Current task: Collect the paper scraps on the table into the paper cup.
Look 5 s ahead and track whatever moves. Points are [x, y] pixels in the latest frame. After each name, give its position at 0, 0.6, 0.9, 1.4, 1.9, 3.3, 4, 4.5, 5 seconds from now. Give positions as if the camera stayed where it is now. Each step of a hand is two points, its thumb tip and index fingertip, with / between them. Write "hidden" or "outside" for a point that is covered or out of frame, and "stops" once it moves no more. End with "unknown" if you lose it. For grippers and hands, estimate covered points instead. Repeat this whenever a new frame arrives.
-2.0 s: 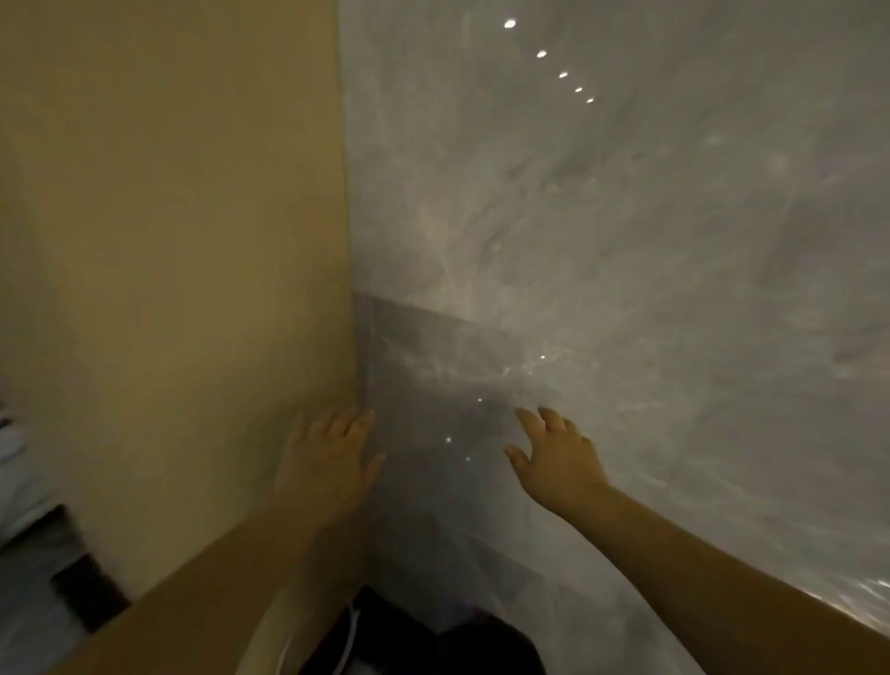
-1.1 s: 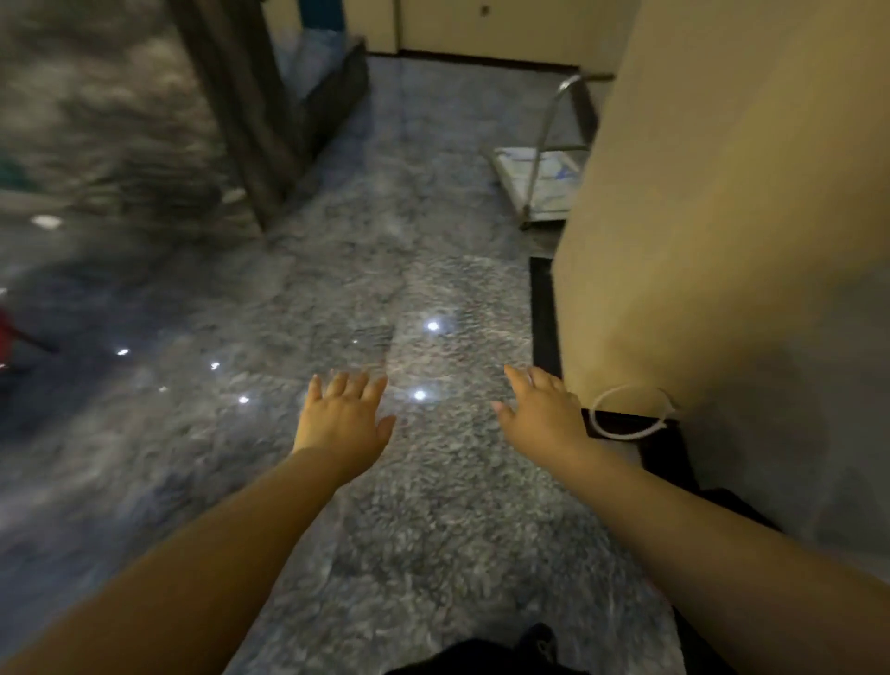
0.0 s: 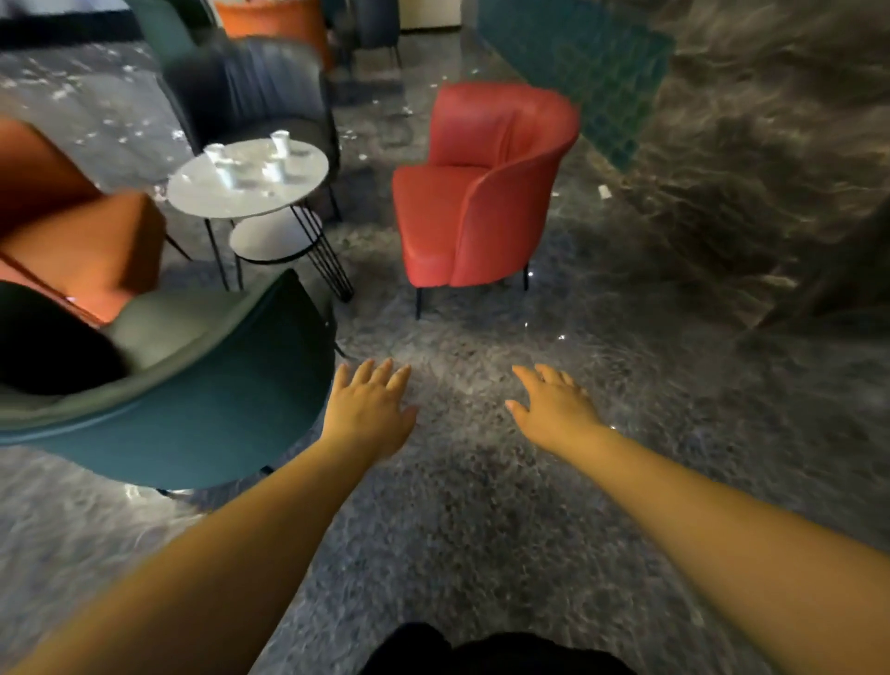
white paper cup: [227, 173] [227, 173] [227, 173] [227, 173] [227, 173] [228, 173] [202, 140] [215, 161] [213, 154]
white paper cup: [275, 170] [275, 170] [275, 170] [275, 170] [275, 170] [271, 171] [274, 173] [271, 123] [278, 151]
left hand: [419, 398]/[406, 354] [332, 249]/[321, 229] [323, 212]/[312, 198] [296, 159]/[281, 152] [240, 138]/[225, 132] [231, 176]/[226, 163] [208, 140]/[193, 130] [219, 160]/[209, 151] [220, 153]/[205, 142]
right hand: [507, 399]/[519, 363] [398, 249]/[404, 230] [385, 210]/[390, 196] [363, 154]/[362, 144] [307, 125]/[306, 117] [262, 165]/[261, 154] [263, 166]/[268, 156] [254, 119]/[268, 105] [266, 147]/[273, 136]

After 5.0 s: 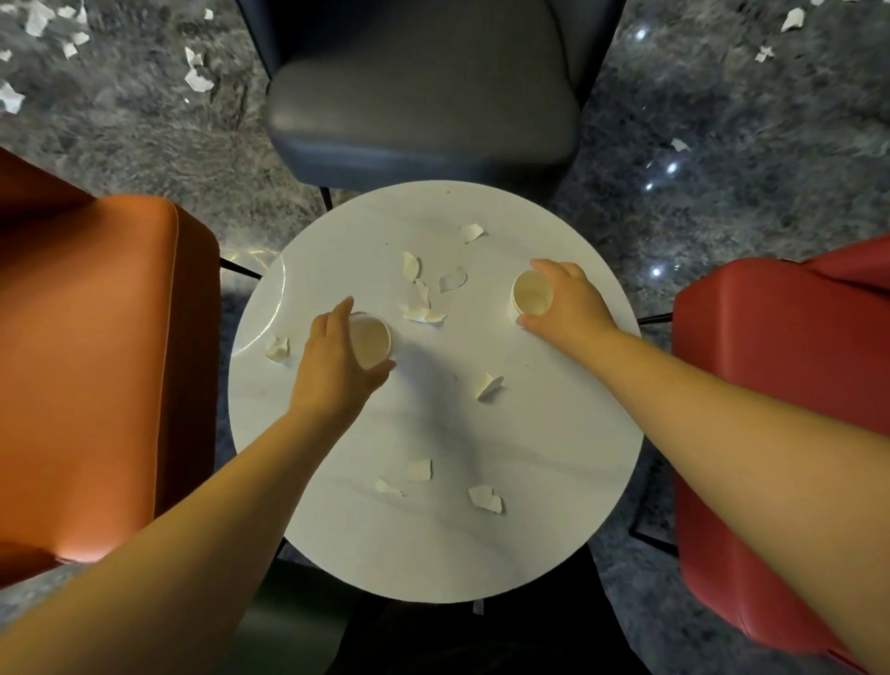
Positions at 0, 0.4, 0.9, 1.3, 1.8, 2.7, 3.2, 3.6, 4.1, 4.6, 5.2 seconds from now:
white paper cup: [367, 341] [502, 336] [535, 364] [533, 361] [534, 371] [547, 393] [559, 389] [529, 394] [487, 412] [468, 423] [476, 422]
white paper cup: [531, 294] [541, 357] hidden hidden hidden hidden hidden hidden hidden hidden hidden
folded paper scrap: [488, 387] [488, 387] [488, 387] [488, 387] [488, 387] [488, 387] [483, 383] [531, 399] hidden hidden hidden
small paper scrap: [388, 487] [388, 487] [388, 487] [388, 487] [388, 487] [388, 487] [388, 487] [388, 487] [388, 487] [394, 491] [457, 437]
left hand: [395, 364]/[347, 297] [531, 370]/[489, 289] [500, 360]/[477, 313] [435, 475]/[427, 438] [427, 477]/[413, 462] [480, 387]/[480, 375] [486, 388]/[473, 392] [514, 400]/[508, 392] [395, 502]/[366, 490] [396, 483]/[383, 487] [456, 435]/[447, 437]
right hand: [516, 316]/[535, 257] [511, 382]/[543, 298] [530, 401]/[568, 309] [517, 393]/[529, 328] [518, 402]/[530, 340] [541, 421]/[539, 357] [552, 421]/[551, 355] [522, 427]/[512, 358] [489, 447]/[468, 382] [473, 456]/[448, 394] [473, 455]/[453, 391]

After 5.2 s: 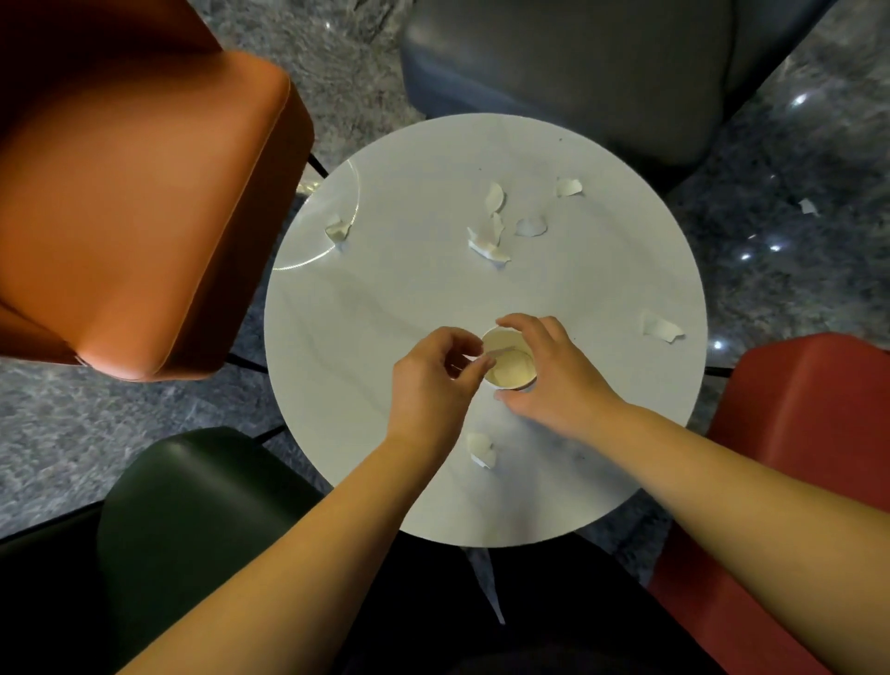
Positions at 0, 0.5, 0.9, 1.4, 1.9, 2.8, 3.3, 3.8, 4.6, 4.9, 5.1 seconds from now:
white paper cup: [509, 359] [544, 363] [543, 360] [499, 303] [465, 276] [533, 268] [577, 268] [581, 259] [575, 261] [584, 259] [593, 262]
white paper scrap: [481, 450] [477, 444] [480, 361] hidden hidden hidden hidden hidden hidden hidden hidden
long paper scrap: [488, 249] [488, 249] [488, 249] [488, 249] [488, 249] [491, 254] [543, 218] hidden hidden hidden hidden
white paper scrap: [495, 227] [495, 227] [495, 227] [495, 227] [495, 227] [495, 227] [492, 223] [489, 219] [532, 222] hidden hidden
oval paper scrap: [495, 198] [495, 198] [495, 198] [495, 198] [495, 198] [495, 198] [495, 198] [495, 198] [532, 201] hidden hidden
left hand: [488, 357]/[479, 352] [489, 457]/[473, 428] [495, 358]/[492, 362] [377, 260]/[356, 241] [347, 223]/[354, 223] [481, 237]/[478, 227] [513, 214]/[511, 204] [503, 226]/[489, 190] [546, 202]/[551, 193] [551, 196]/[566, 188] [534, 220]/[527, 195]
right hand: [493, 391]/[499, 319] [530, 399]/[542, 326] [528, 393]/[538, 319] [483, 335]/[500, 264] [444, 302]/[469, 238] [501, 292]/[548, 237] [548, 289]/[594, 237] [549, 283]/[598, 225] [544, 286]/[590, 227] [551, 282]/[600, 226] [558, 286]/[610, 229]

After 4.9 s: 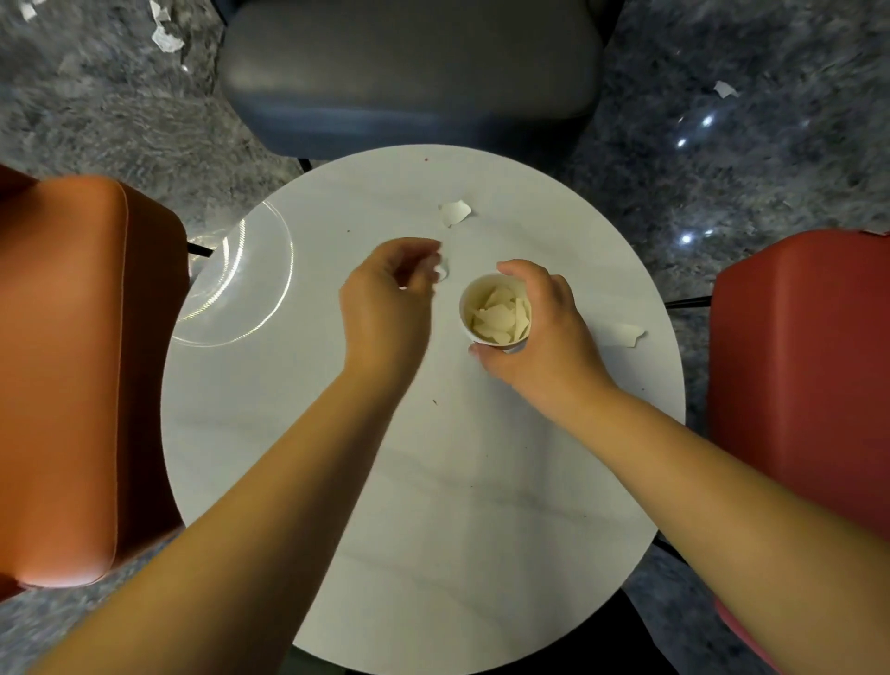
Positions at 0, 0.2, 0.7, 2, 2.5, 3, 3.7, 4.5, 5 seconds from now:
white paper cup: [496, 312] [509, 310] [523, 305] [614, 416] [657, 418] [710, 386] outside outside outside
greyish paper scrap: [439, 270] [424, 270] [516, 269] hidden hidden hidden hidden hidden hidden
white paper scrap: [622, 335] [622, 335] [622, 335] [622, 335] [601, 326] [736, 411] hidden hidden hidden
left hand: [427, 259]/[439, 245] [429, 273]/[411, 245] [503, 266]/[507, 267] [620, 320]/[616, 292] [611, 328]/[596, 332] [719, 385]/[698, 360] [696, 421]/[643, 370] outside outside
right hand: [470, 350]/[499, 266] [480, 351]/[512, 266] [489, 340]/[527, 259] [579, 453]/[617, 369] [626, 455]/[663, 373] [663, 435]/[736, 304] outside outside outside

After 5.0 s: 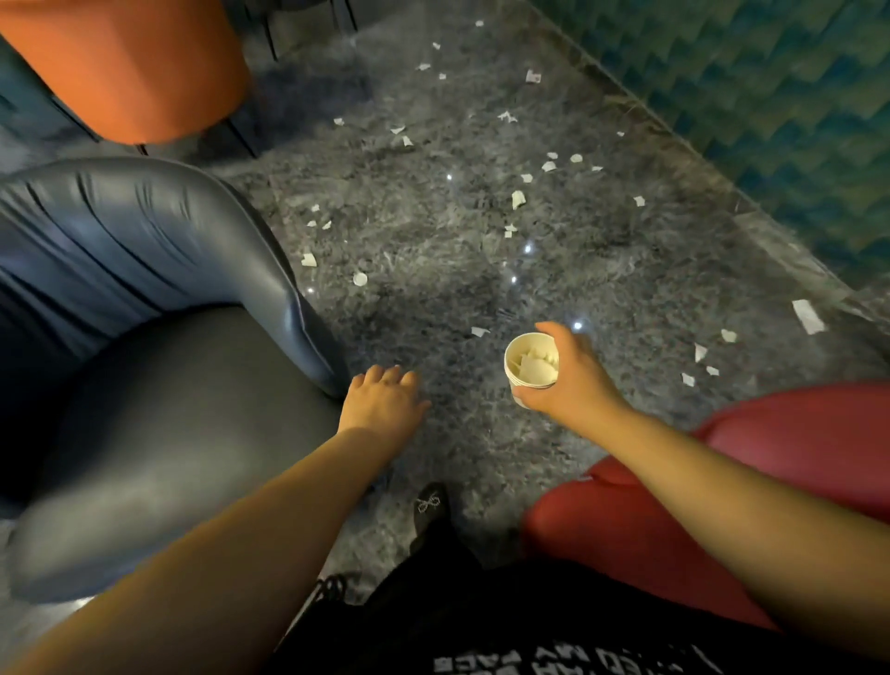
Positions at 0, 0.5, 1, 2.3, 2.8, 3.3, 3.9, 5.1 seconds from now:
white paper cup: [533, 362] [460, 201] [443, 88] outside outside outside outside outside
left hand: [427, 396]/[412, 375] [372, 244]/[362, 233] [380, 132]/[369, 126] outside outside outside outside outside
right hand: [513, 393]/[538, 324] [442, 221]/[465, 173] [433, 104]/[444, 69] outside outside outside outside outside

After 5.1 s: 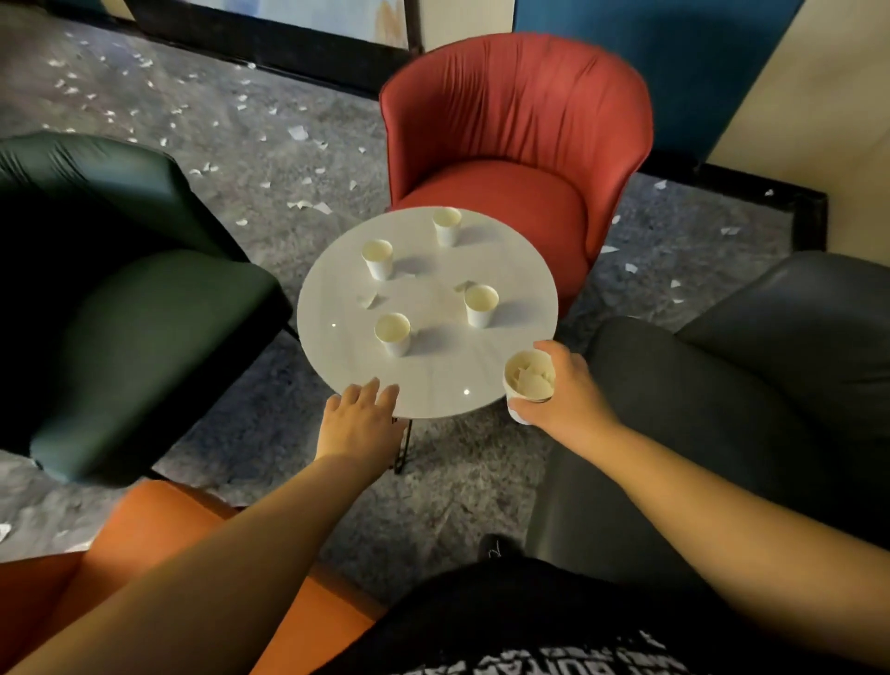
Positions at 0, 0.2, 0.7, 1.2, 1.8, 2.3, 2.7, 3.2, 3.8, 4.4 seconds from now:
white paper cup: [528, 380] [504, 345] [473, 308] [454, 328] [457, 304] [443, 301] [435, 303] [437, 309] [448, 314] [466, 330]
white paper cup: [394, 334] [394, 334] [394, 334] [399, 337] [388, 258] [382, 251] [386, 266] [421, 202] [450, 231] [484, 282]
left hand: [404, 412]/[393, 380] [396, 383]/[382, 353] [387, 332]/[386, 306] [387, 349]/[409, 314] [390, 264]/[381, 231] [378, 255]/[377, 226] [378, 272]/[388, 242] [416, 214]/[418, 178] [443, 240]/[451, 212] [476, 291]/[492, 259]
right hand: [510, 401]/[534, 344] [486, 366]/[507, 313] [452, 323]/[479, 290] [432, 336]/[470, 310] [435, 312]/[469, 288] [422, 305]/[456, 288] [414, 303]/[453, 293] [416, 305]/[457, 300] [427, 312]/[468, 306] [444, 325]/[486, 321]

